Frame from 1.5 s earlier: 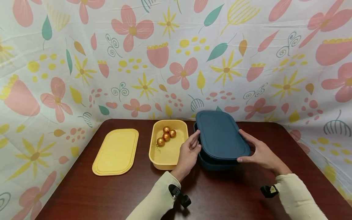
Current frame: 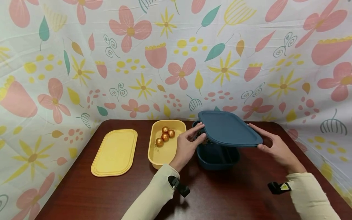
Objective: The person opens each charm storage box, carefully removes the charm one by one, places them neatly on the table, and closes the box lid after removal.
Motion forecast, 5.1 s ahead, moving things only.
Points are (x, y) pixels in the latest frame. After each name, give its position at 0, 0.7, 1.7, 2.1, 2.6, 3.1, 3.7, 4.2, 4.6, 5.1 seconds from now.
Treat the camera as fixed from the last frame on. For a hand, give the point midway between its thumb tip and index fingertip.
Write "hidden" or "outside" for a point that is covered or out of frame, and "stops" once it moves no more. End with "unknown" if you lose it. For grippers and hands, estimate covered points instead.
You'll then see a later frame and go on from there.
dark blue box lid: (228, 128) (233, 126) (241, 125) (245, 123) (248, 121) (251, 119) (254, 116) stops
left hand: (211, 129) (211, 125) (215, 123) (218, 124) (220, 125) (224, 124) (228, 122) (229, 121) (231, 119) (234, 118)
right hand: (256, 133) (264, 130) (271, 125) (279, 133) (280, 122) (284, 121) (289, 118) (286, 119) (284, 120) (288, 119)

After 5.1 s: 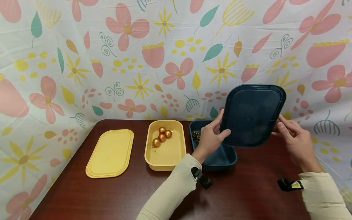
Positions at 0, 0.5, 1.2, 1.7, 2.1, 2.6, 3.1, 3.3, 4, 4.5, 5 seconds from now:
dark blue box lid: (253, 116) (256, 121) (260, 131) (263, 139) (265, 139) (268, 141) (272, 142) (273, 142) (271, 147) (269, 150) (267, 153)
left hand: (232, 119) (237, 121) (245, 128) (249, 132) (251, 138) (254, 143) (261, 145) (263, 147) (265, 154) (264, 158) (262, 160)
right hand: (284, 120) (287, 126) (288, 139) (290, 145) (291, 148) (292, 153) (298, 155) (298, 155) (296, 157) (294, 161) (292, 164)

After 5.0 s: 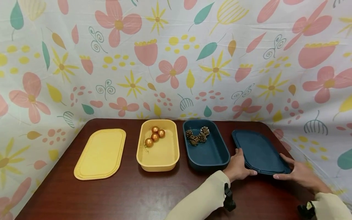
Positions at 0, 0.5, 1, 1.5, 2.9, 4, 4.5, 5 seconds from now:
left hand: (255, 159) (254, 160) (254, 160) (253, 160) (266, 160) (214, 119) (185, 116) (155, 116)
right hand: (283, 163) (282, 164) (281, 164) (278, 164) (280, 157) (260, 142) (247, 137) (236, 135)

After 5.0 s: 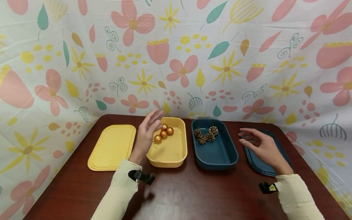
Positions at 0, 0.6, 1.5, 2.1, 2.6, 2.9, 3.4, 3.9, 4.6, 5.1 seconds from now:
left hand: (165, 114) (148, 124) (150, 137) (154, 144) (156, 148) stops
right hand: (245, 135) (230, 133) (208, 131) (193, 129) (180, 129) (174, 130) (165, 132) (163, 135) (161, 137) (161, 138)

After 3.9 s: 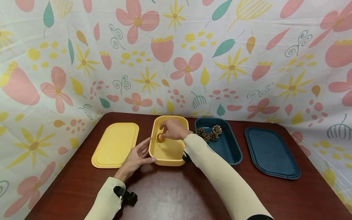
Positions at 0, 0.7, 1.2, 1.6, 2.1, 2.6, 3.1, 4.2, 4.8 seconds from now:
right hand: (166, 134) (164, 136) (164, 137) (163, 138) stops

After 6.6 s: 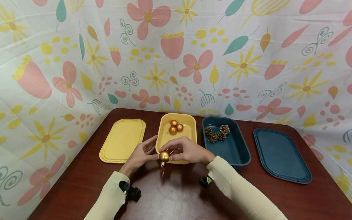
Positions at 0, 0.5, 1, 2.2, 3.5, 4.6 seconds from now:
gold ball ornament: (164, 156) (163, 163) (162, 173) stops
right hand: (170, 155) (169, 162) (167, 172) (170, 175) (168, 173) (166, 158)

